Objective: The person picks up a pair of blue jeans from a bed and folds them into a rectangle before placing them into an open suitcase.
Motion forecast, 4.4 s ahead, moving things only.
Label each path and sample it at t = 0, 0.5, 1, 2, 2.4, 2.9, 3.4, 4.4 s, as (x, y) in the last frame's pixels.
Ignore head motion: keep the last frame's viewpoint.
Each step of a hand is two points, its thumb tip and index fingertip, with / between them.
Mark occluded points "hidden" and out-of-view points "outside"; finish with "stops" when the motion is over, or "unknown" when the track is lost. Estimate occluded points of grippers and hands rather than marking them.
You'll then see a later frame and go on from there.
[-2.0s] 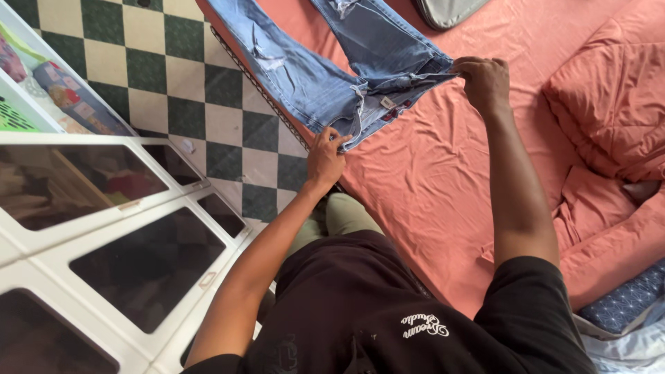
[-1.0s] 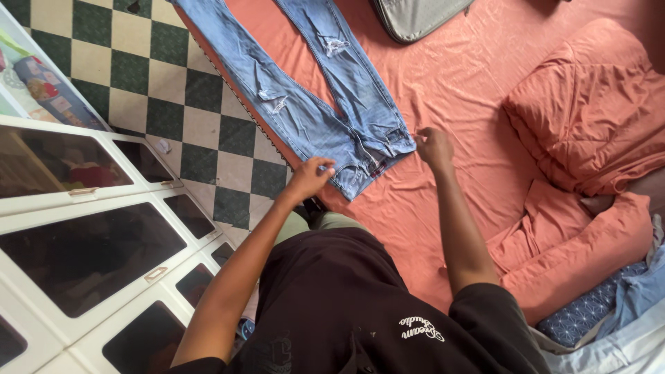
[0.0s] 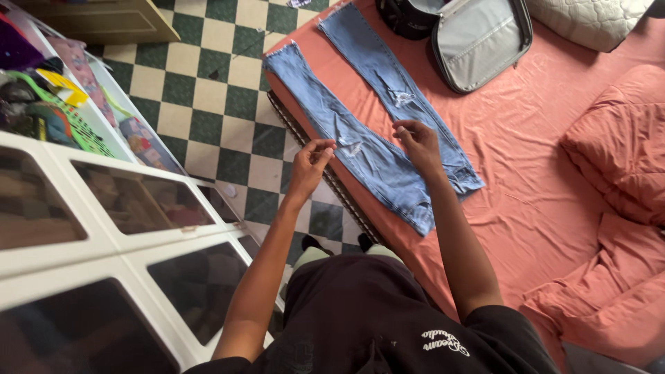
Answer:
blue ripped jeans: (384, 161) (384, 161) (384, 161) (384, 161) (384, 161) (384, 161) (384, 161) (461, 143)
left hand: (331, 150)/(333, 142) (339, 131)/(343, 125) (404, 150)/(392, 105) (366, 85)/(370, 87) (374, 14)/(380, 22) (364, 19)/(370, 25) (386, 14)/(389, 18) (336, 64)/(326, 51)
right hand: (399, 129)/(395, 126) (391, 123)/(388, 117) (395, 108)/(407, 72) (477, 143)/(488, 133) (453, 59)/(458, 46) (450, 56)/(456, 45) (471, 82)/(478, 76) (395, 109)/(397, 108)

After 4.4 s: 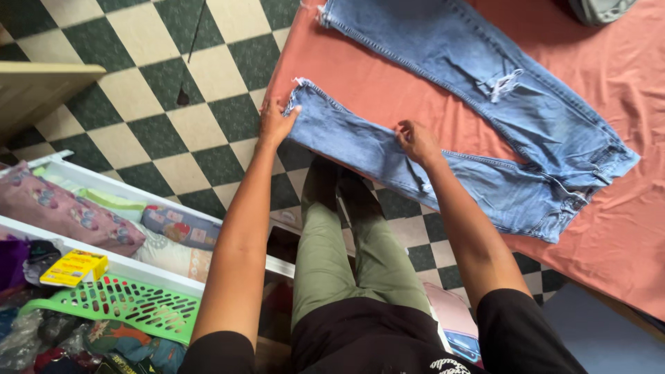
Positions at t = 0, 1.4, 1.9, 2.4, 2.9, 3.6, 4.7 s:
blue ripped jeans: (509, 119) (523, 103) (520, 96) (529, 89) (519, 77) (513, 62) (480, 76)
left hand: (298, 109)/(278, 98) (312, 94)/(287, 68) (416, 100)/(412, 84) (397, 51)/(396, 39) outside outside (317, 52)/(306, 56)
right hand: (398, 134)/(400, 127) (491, 134)/(492, 125) (504, 133)/(512, 131) (503, 108)/(510, 104) (453, 38)/outside (439, 40)/(473, 10) (422, 98)/(427, 91)

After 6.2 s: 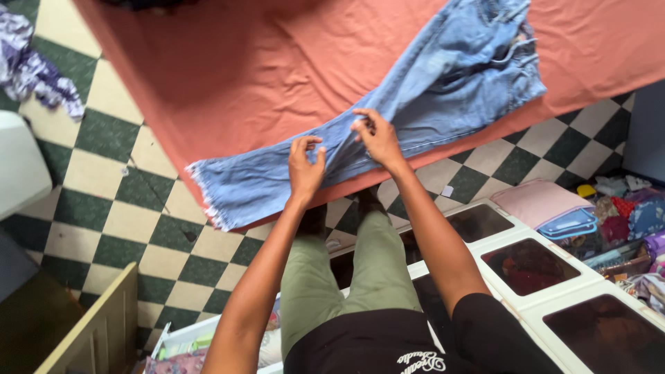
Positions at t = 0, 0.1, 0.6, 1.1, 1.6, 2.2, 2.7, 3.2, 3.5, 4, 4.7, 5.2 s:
blue ripped jeans: (400, 109) (400, 109) (441, 75) (445, 78) (439, 83) (422, 100) (440, 90) (444, 81) (462, 67) (442, 82) (353, 109) (297, 135)
left hand: (322, 150)/(319, 141) (352, 134)/(348, 125) (420, 42)/(410, 23) (446, 28)/(440, 5) (478, 93)/(507, 61) (478, 114)/(486, 94) (437, 62)/(423, 60) (412, 36)/(407, 34) (427, 29)/(413, 21) (415, 57)/(397, 57) (324, 111)/(297, 111) (213, 164)/(178, 163)
right hand: (357, 122)/(354, 112) (392, 105)/(389, 96) (464, 66)/(460, 61) (470, 48)/(446, 55) (493, 53)/(474, 54) (524, 85)/(528, 81) (519, 45)/(526, 27) (533, 42)/(540, 26) (554, 24)/(563, 21) (526, 63)/(556, 59) (356, 103)/(359, 69) (307, 131)/(313, 96)

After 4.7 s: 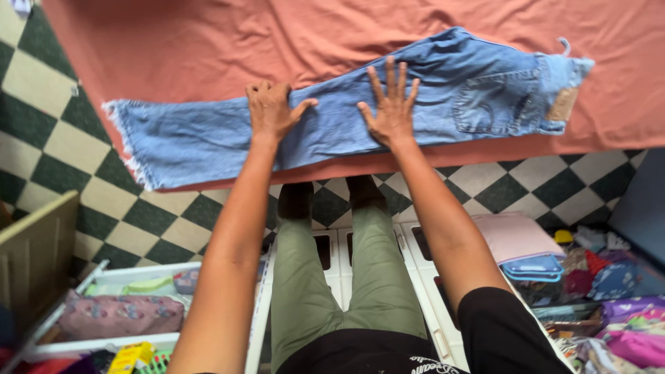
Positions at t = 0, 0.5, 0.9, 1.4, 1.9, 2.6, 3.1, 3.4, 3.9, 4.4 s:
blue ripped jeans: (343, 119) (295, 123) (275, 131) (252, 146) (279, 148) (261, 130) (273, 111) (286, 108) (355, 101) (393, 87)
left hand: (317, 105)/(288, 95) (182, 128)/(140, 116) (186, 162)/(132, 147) (205, 176)/(148, 148) (213, 174)/(171, 146) (199, 160)/(146, 129) (173, 157)/(118, 155) (156, 161)/(136, 158) (280, 150)/(259, 133) (295, 143)/(307, 111)
right hand: (359, 103)/(372, 65) (296, 119)/(310, 83) (178, 144)/(177, 107) (142, 143)/(130, 104) (171, 143)/(162, 107) (140, 125)/(128, 89) (137, 115)/(120, 96) (139, 111)/(119, 86) (246, 109)/(255, 80) (393, 90)/(406, 60)

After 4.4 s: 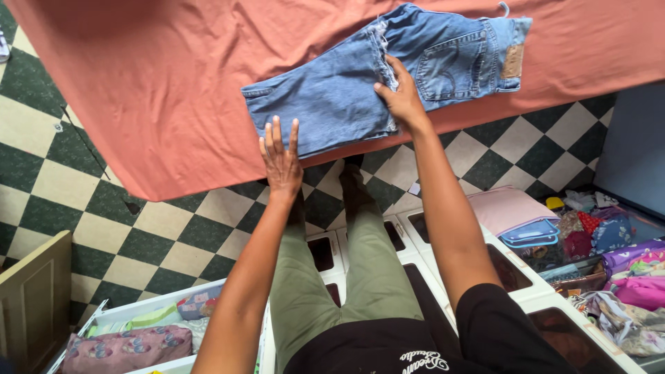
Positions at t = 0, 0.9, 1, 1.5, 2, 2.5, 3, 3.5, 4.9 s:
blue ripped jeans: (374, 85) (386, 73) (381, 74) (380, 80) (378, 75) (362, 83) (406, 81) (419, 82) (417, 82)
left hand: (285, 156)/(293, 121) (272, 91)/(261, 73) (268, 89)/(255, 78) (263, 99)/(237, 98) (276, 139)/(261, 133) (262, 146)/(250, 135) (356, 152)/(323, 125) (366, 128)/(394, 92) (404, 106)/(397, 75)
right hand: (374, 88)/(381, 59) (320, 108)/(325, 76) (313, 114)/(320, 80) (305, 111)/(320, 77) (294, 104)/(312, 71) (242, 113)/(264, 97) (357, 80)/(365, 74) (469, 75)/(474, 61) (433, 85)/(457, 59)

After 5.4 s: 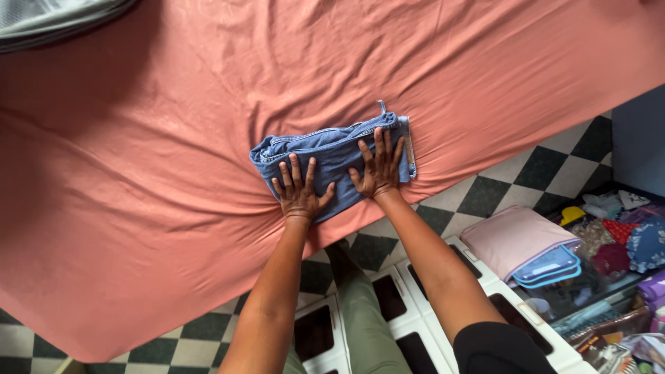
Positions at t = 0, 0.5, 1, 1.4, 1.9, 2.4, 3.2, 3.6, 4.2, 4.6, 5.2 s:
blue ripped jeans: (335, 164) (337, 152) (336, 148) (331, 211) outside outside outside outside outside outside outside
left hand: (332, 181)/(311, 156) (317, 161)/(304, 139) (294, 156)/(280, 144) (319, 223)/(310, 196) outside outside outside outside outside outside outside
right hand: (349, 167)/(361, 139) (351, 152)/(365, 122) (349, 173)/(367, 136) (348, 214)/(353, 200) outside/(365, 350) outside outside outside outside outside outside

